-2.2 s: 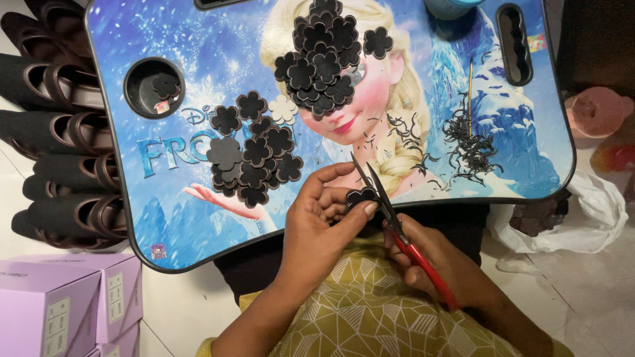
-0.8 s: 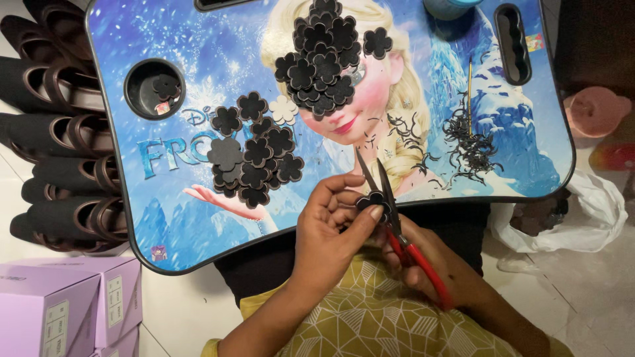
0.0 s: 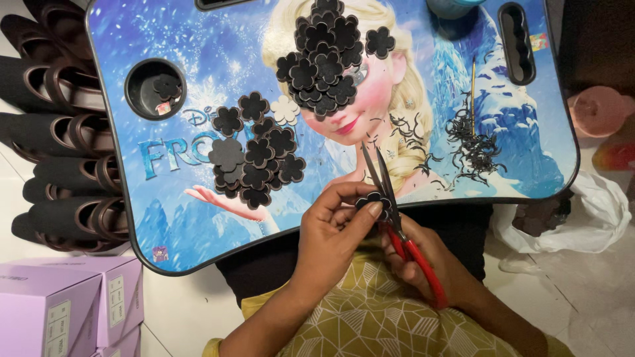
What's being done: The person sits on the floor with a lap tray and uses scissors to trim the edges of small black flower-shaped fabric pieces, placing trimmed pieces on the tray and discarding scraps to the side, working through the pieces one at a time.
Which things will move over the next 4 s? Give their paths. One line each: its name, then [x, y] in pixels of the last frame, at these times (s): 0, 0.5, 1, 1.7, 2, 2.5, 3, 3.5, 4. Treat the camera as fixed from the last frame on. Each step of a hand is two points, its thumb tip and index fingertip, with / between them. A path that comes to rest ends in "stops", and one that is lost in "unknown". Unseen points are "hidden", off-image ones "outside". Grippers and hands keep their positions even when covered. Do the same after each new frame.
black fabric flower: [373, 205] [372, 206] [372, 207] [365, 206] [345, 196] [359, 195] [359, 193] [363, 199] [372, 203]
left hand: [374, 210]/[373, 192] [375, 212]/[371, 189] [376, 212]/[372, 190] [369, 208]/[364, 188] [350, 198]/[349, 176] [360, 202]/[356, 186] [359, 202]/[354, 180] [368, 207]/[361, 188] [376, 210]/[372, 203]
right hand: [413, 266]/[382, 244] [414, 276]/[379, 238] [413, 276]/[379, 233] [413, 277]/[395, 249] [411, 266]/[394, 241] [401, 263]/[395, 236] [404, 279]/[381, 244] [397, 277]/[380, 236] [408, 271]/[375, 236]

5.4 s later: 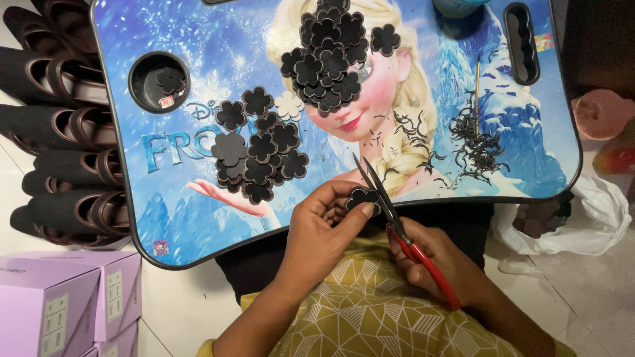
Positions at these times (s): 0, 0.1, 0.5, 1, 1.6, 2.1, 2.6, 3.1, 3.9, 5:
black fabric flower: [363, 201] [362, 201] [356, 196] [356, 192] [366, 199] [365, 196] [360, 194] [357, 191] [356, 191] [376, 200]
left hand: [368, 210]/[365, 197] [366, 208]/[363, 195] [362, 200]/[360, 183] [366, 196]/[362, 180] [374, 204]/[366, 186] [373, 203]/[366, 182] [368, 202]/[359, 178] [359, 200]/[349, 176] [353, 196]/[339, 170] [378, 206]/[370, 188]
right hand: [414, 273]/[397, 253] [414, 272]/[398, 253] [388, 274]/[399, 245] [395, 270]/[390, 244] [405, 273]/[380, 232] [407, 268]/[378, 221] [408, 273]/[388, 242] [408, 277]/[402, 254] [405, 282]/[408, 257] [411, 267]/[383, 239]

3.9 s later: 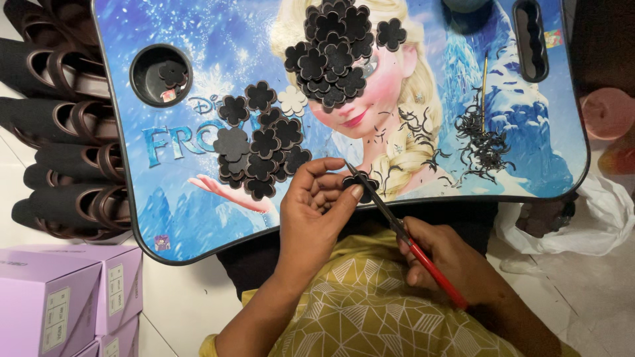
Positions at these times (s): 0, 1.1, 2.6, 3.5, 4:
black fabric flower: [359, 187] [379, 197] [369, 201] [359, 196] [355, 193]
left hand: [356, 192]/[342, 166] [382, 203]/[373, 185] [371, 199]/[366, 183] [360, 194]/[355, 177] [357, 190]/[351, 174]
right hand: [408, 280]/[410, 254] [414, 265]/[385, 236] [415, 270]/[397, 245] [418, 273]/[407, 255] [412, 276]/[411, 254]

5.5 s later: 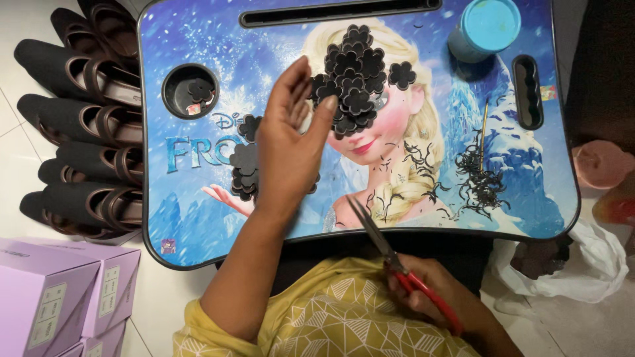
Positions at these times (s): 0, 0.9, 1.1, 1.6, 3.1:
red-handled scissors: [393, 260] [407, 259] [411, 257] [398, 242] [359, 240]
left hand: [331, 102]/[308, 65] [316, 188]/[307, 161] [317, 188]/[308, 163] [303, 188]/[293, 165] [252, 164]/[229, 145]
right hand: [413, 296]/[396, 288] [395, 297]/[400, 264] [394, 284]/[396, 258] [383, 266]/[387, 246] [365, 281]/[385, 264]

